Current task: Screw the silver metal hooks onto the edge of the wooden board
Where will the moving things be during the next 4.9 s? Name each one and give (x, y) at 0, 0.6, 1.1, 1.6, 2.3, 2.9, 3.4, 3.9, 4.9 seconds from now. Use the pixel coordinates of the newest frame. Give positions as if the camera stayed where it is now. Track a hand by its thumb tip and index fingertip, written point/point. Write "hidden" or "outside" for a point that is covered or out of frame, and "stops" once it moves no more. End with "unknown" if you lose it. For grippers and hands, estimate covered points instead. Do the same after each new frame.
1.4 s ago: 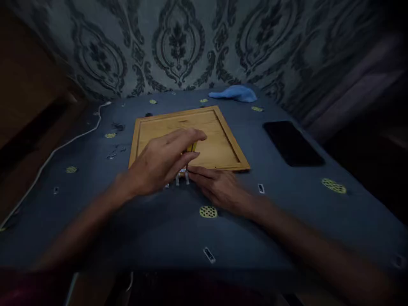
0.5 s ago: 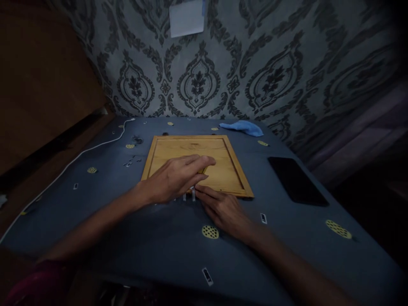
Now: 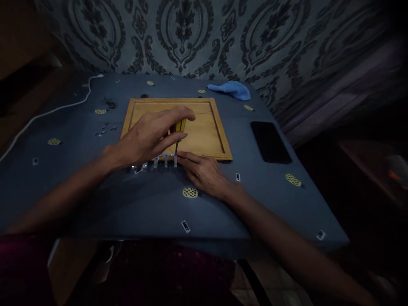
left hand: (184, 136)/(193, 120) (184, 129)/(191, 114) (181, 128)/(191, 118) (189, 125)/(194, 117) (186, 132)/(196, 118) (183, 134)/(191, 118) stops

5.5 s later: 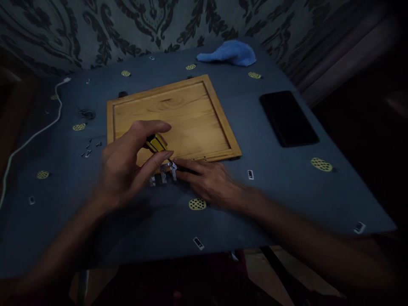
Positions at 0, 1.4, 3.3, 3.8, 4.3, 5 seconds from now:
left hand: (168, 151)/(172, 131) (170, 148)/(176, 126) (164, 152)/(170, 118) (169, 150)/(173, 116) (163, 146)/(167, 114) (163, 147)/(170, 115)

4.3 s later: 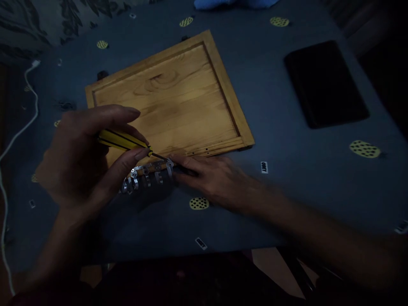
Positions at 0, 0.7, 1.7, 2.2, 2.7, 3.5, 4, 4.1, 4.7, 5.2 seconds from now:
yellow and black screwdriver: (135, 145) (136, 147) (136, 146) (139, 148) (142, 150) (142, 160) (149, 157) (150, 155) (149, 155) (143, 153)
left hand: (142, 149)/(135, 104) (145, 149)/(138, 105) (151, 151)/(142, 108) unknown

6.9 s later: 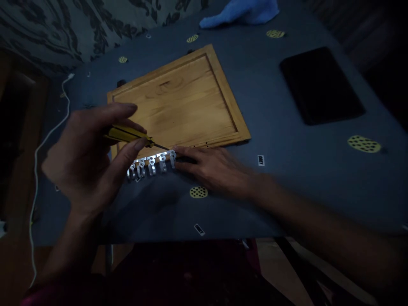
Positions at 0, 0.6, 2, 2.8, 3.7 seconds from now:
yellow and black screwdriver: (140, 139) (148, 141) (154, 140) (159, 140) (159, 140)
left hand: (144, 142)/(132, 104) (150, 142)/(149, 110) (149, 139)/(149, 132) (176, 169)/(171, 147) (174, 165)/(174, 142)
right hand: (195, 168)/(170, 163) (194, 169)/(169, 164) (194, 168)/(172, 166) (190, 170)/(175, 167) (182, 164)/(168, 157)

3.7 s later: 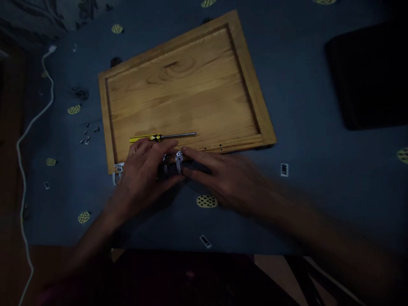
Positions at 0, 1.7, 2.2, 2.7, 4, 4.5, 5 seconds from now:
right hand: (189, 169)/(172, 160) (200, 169)/(179, 168) (204, 172)/(179, 170) (202, 173)/(178, 170) (201, 173)/(181, 172) (202, 173)/(179, 171) (206, 173)/(179, 172)

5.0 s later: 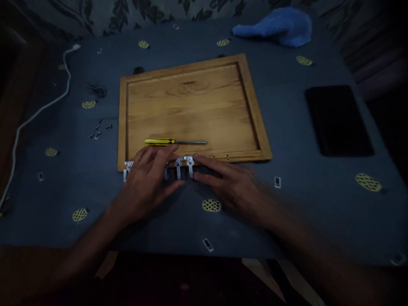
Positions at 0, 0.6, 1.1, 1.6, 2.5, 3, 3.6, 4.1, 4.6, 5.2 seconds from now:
left hand: (181, 177)/(181, 147) (178, 179)/(175, 145) (190, 175)/(195, 147) (189, 174)/(193, 144) (71, 124)/(67, 115) (84, 132)/(93, 131) (89, 140)/(93, 138) (92, 141)/(92, 138) (95, 139)/(95, 138) (90, 139)/(90, 140)

